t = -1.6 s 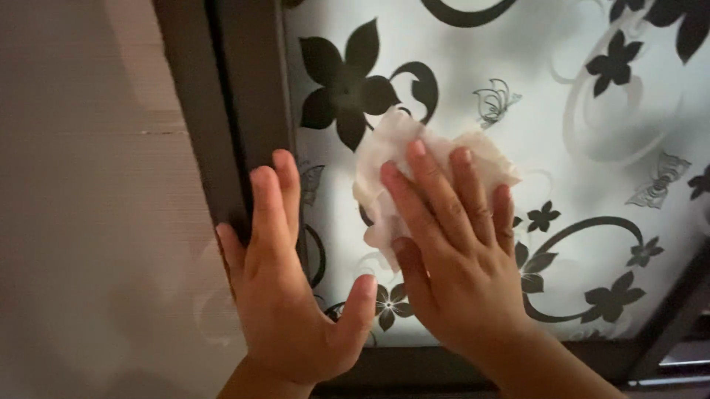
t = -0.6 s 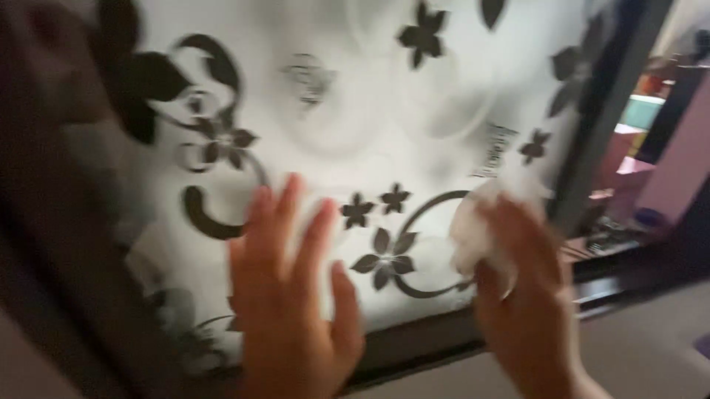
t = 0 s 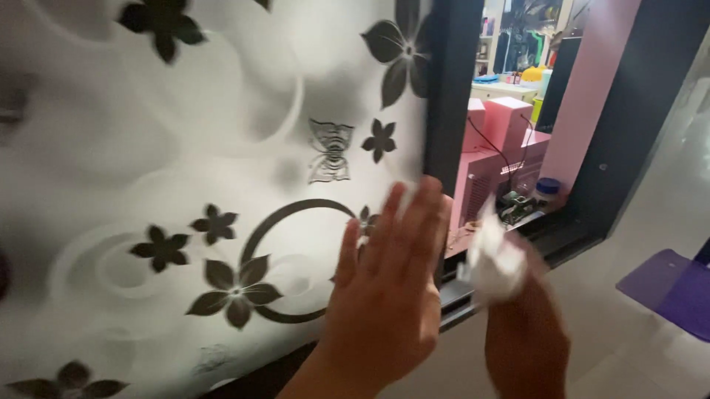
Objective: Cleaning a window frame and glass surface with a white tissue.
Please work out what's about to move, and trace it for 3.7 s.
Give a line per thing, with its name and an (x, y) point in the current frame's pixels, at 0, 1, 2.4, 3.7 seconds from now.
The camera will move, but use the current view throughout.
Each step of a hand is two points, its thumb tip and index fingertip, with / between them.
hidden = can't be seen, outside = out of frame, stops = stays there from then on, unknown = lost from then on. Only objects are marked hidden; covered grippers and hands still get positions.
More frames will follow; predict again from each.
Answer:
white tissue: (494, 257) (439, 284) (445, 248) (421, 93)
black-framed sliding window panel with floral frosted glass: (189, 155) (189, 155) (189, 155) (231, 153)
left hand: (423, 292)/(441, 199) (406, 269)/(407, 208) (431, 282)/(418, 224) (401, 291)/(392, 235)
right hand: (475, 291)/(476, 263) (447, 300)/(444, 276) (450, 267)/(446, 231) (430, 116)/(391, 116)

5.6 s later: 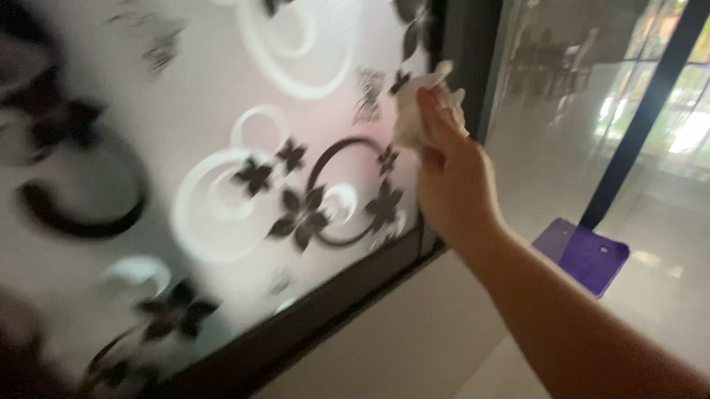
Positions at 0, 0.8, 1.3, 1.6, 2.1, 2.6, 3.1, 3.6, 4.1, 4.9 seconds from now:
white tissue: (424, 109) (415, 333) (312, 369) (241, 395) outside outside (355, 335) (355, 314) (340, 336) hidden
black-framed sliding window panel with floral frosted glass: (233, 139) (431, 103) (441, 169) stops
left hand: (152, 367)/(140, 340) (302, 168)/(281, 169) (322, 241)/(280, 187) outside/(154, 368) outside outside (334, 326)/(332, 301) (344, 334)/(329, 312) (319, 363)/(310, 334) outside
right hand: (435, 149)/(423, 89) (425, 333)/(401, 322) (320, 344)/(306, 345) (274, 385)/(249, 377) outside outside (355, 329)/(348, 322) (361, 312)/(342, 296) (318, 334)/(323, 325) outside

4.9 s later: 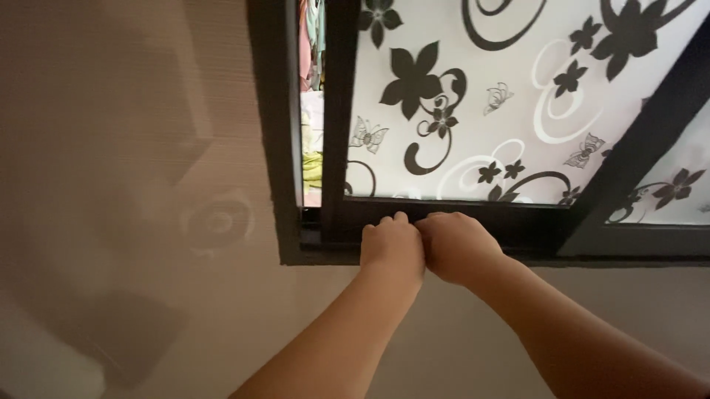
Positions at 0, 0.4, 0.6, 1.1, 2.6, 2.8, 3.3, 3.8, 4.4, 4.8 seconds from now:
white tissue: hidden hidden hidden hidden (456, 230) (473, 233) (492, 236) (485, 246) (412, 245) (382, 251)
left hand: (405, 268)/(405, 247) (388, 274)/(384, 249) (384, 275)/(379, 252) (379, 263)/(376, 245) (452, 230)/(435, 238) (475, 231)/(456, 236) (494, 240)/(474, 246) (473, 255)/(466, 243) (390, 244)/(398, 218) (358, 248)/(361, 246)
right hand: (428, 250)/(423, 243) (408, 260)/(399, 245) (405, 261)/(395, 245) (397, 258)/(391, 245) (476, 236)/(455, 232) (485, 236)/(473, 233) (505, 240)/(489, 235) (494, 238)/(480, 233) (408, 237)/(415, 231) (380, 241)/(380, 233)

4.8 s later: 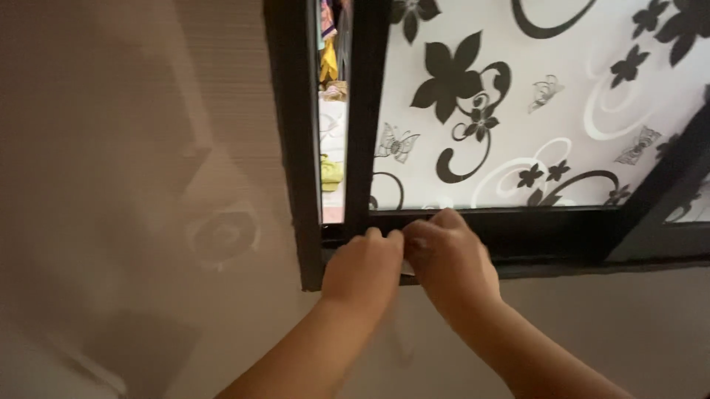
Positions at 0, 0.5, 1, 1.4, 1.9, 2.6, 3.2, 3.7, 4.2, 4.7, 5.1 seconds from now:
white tissue: (409, 259) (410, 265) hidden hidden hidden hidden hidden (586, 258) (559, 257) (530, 257) (505, 257)
left hand: (383, 257)/(385, 254) (376, 274)/(388, 264) (391, 274)/(391, 271) (386, 294)/(385, 277) (376, 269)/(372, 266) (409, 264)/(407, 255) (558, 262)/(557, 263) (570, 255)/(576, 255) (564, 254)/(564, 235) (546, 257)/(543, 238) (485, 257)/(485, 238)
right hand: (407, 249)/(406, 239) (416, 260)/(410, 261) (423, 263)/(417, 257) (408, 260)/(405, 256) (396, 267)/(394, 258) (450, 262)/(440, 260) (581, 254)/(570, 250) (596, 254)/(593, 253) (590, 239)/(586, 237) (573, 253)/(570, 248) (514, 256)/(509, 251)

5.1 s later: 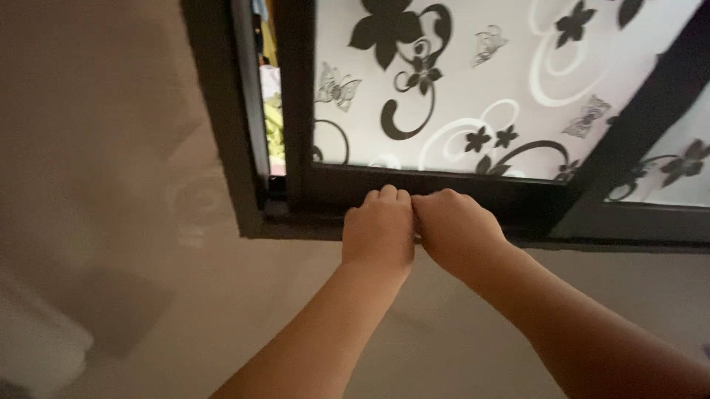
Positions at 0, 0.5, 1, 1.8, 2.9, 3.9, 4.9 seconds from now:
white tissue: (417, 233) (346, 234) (302, 232) (295, 236) (322, 239) hidden hidden
left hand: (399, 232)/(399, 213) (325, 241)/(325, 223) (284, 243)/(284, 220) (284, 246)/(277, 223) (297, 233)/(305, 226) (398, 242)/(399, 237) (463, 249)/(464, 240)
right hand: (425, 232)/(422, 228) (357, 237)/(361, 240) (310, 239)/(317, 234) (304, 231)/(312, 232) (336, 241)/(322, 233) (421, 248)/(419, 245) (487, 251)/(482, 236)

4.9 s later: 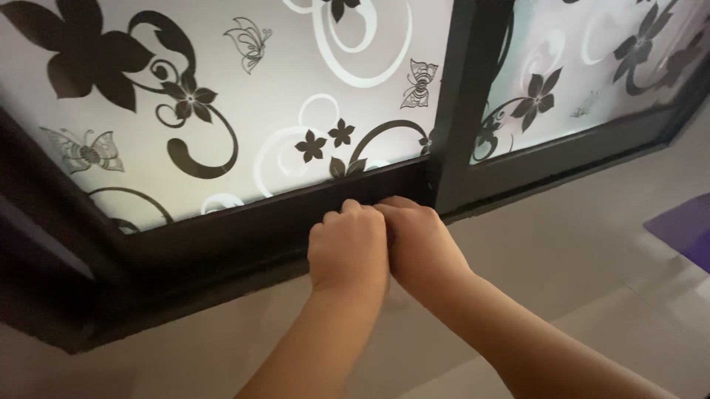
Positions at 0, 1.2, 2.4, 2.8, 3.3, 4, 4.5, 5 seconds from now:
white tissue: hidden hidden (277, 263) (141, 290) (127, 298) (293, 252) (416, 226) (410, 229)
left hand: (359, 241)/(358, 232) (396, 225)/(399, 216) (252, 269)/(250, 259) (130, 320)/(115, 292) (100, 314)/(94, 298) (268, 263)/(270, 255) (387, 241)/(387, 226) (395, 261)/(378, 236)
right hand: (380, 240)/(369, 224) (417, 216)/(413, 215) (259, 257)/(272, 240) (124, 286)/(148, 268) (116, 311)/(123, 289) (275, 260)/(276, 260) (401, 227)/(395, 228) (392, 230)/(382, 214)

